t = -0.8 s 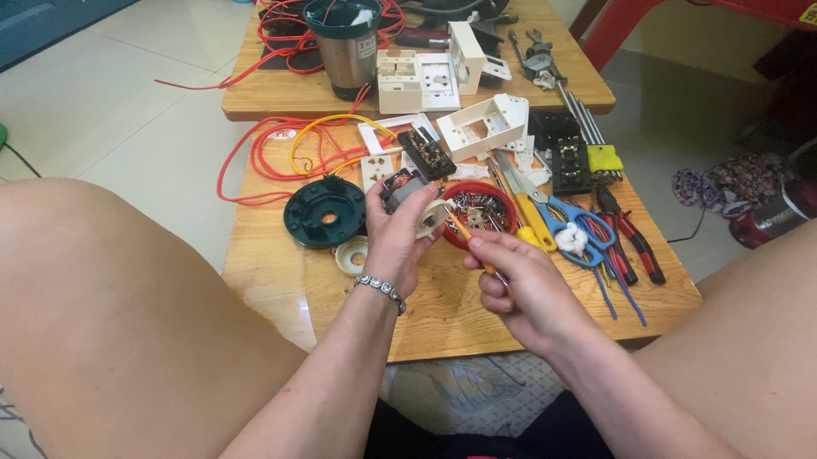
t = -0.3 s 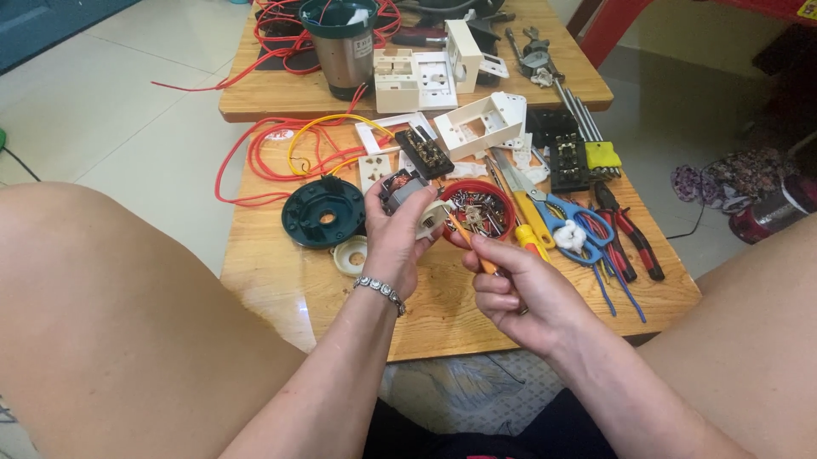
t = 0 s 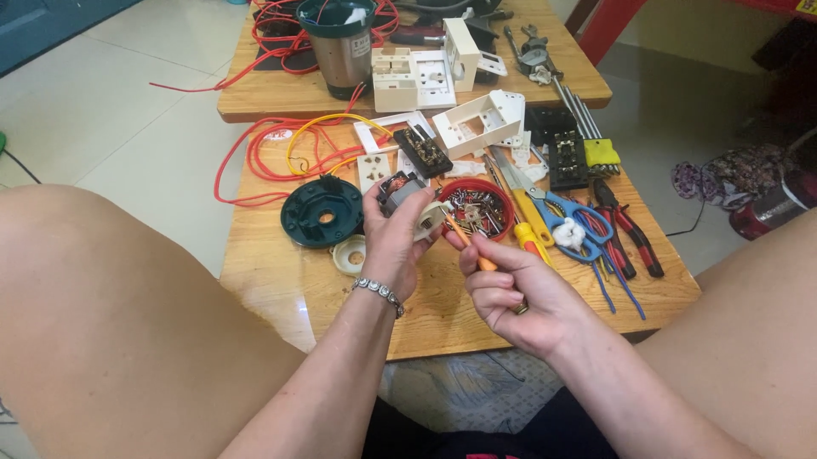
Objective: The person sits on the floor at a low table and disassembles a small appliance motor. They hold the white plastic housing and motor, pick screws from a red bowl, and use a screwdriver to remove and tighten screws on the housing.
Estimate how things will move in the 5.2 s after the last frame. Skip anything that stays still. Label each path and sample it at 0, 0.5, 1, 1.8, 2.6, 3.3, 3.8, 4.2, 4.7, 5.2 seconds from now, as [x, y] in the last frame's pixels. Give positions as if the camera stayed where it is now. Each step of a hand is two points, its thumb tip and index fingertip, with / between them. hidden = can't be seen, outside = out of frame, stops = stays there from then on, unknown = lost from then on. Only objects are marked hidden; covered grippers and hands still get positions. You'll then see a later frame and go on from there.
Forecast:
small motor with white plastic housing: [415, 205] [414, 205] [402, 190] [394, 186] [416, 197] [412, 205] [418, 209] [407, 191] [354, 155] [322, 172]
small orange screwdriver: [470, 245] [469, 243] [471, 239] [459, 216] [458, 206] [454, 216] [458, 222] [480, 214] [494, 190] [474, 193]
white plastic ring cap: [351, 255] [351, 255] [351, 255] [351, 255] [351, 255] [351, 255] [351, 255] [351, 255] [385, 257] [417, 258]
left hand: [433, 187]/[393, 177] [434, 185]/[395, 176] [375, 169]/[393, 176] [367, 170]/[397, 185] [409, 159]/[389, 175] [423, 169]/[385, 174] [429, 181]/[393, 185] [392, 161]/[391, 170] [315, 150]/[344, 165] [277, 159]/[308, 178]
right hand: [479, 236]/[467, 241] [479, 233]/[466, 240] [469, 216]/[458, 220] [461, 232]/[461, 217] [466, 224]/[461, 212] [466, 237]/[452, 208] [469, 241]/[457, 214] [490, 217]/[478, 189] [491, 210]/[498, 185] [371, 287]/[378, 267]

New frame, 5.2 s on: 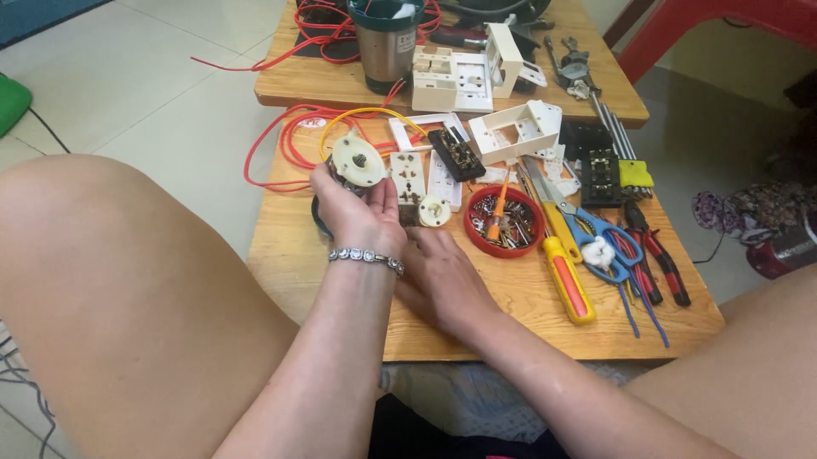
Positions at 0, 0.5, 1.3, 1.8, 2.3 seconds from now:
small motor with white plastic housing: [356, 164] [407, 169] [410, 193] [433, 208] [451, 231]
white plastic ring cap: [445, 263] [481, 269] [473, 227] [484, 241] [565, 213]
left hand: [315, 147]/[339, 169] [376, 149]/[405, 176] [389, 173]/[405, 201] [412, 187]/[426, 214] [429, 213]/[436, 221]
right hand: [395, 287]/[402, 267] [494, 249]/[492, 255] [480, 251]/[466, 223] [483, 251]/[480, 210] [558, 230]/[550, 198]

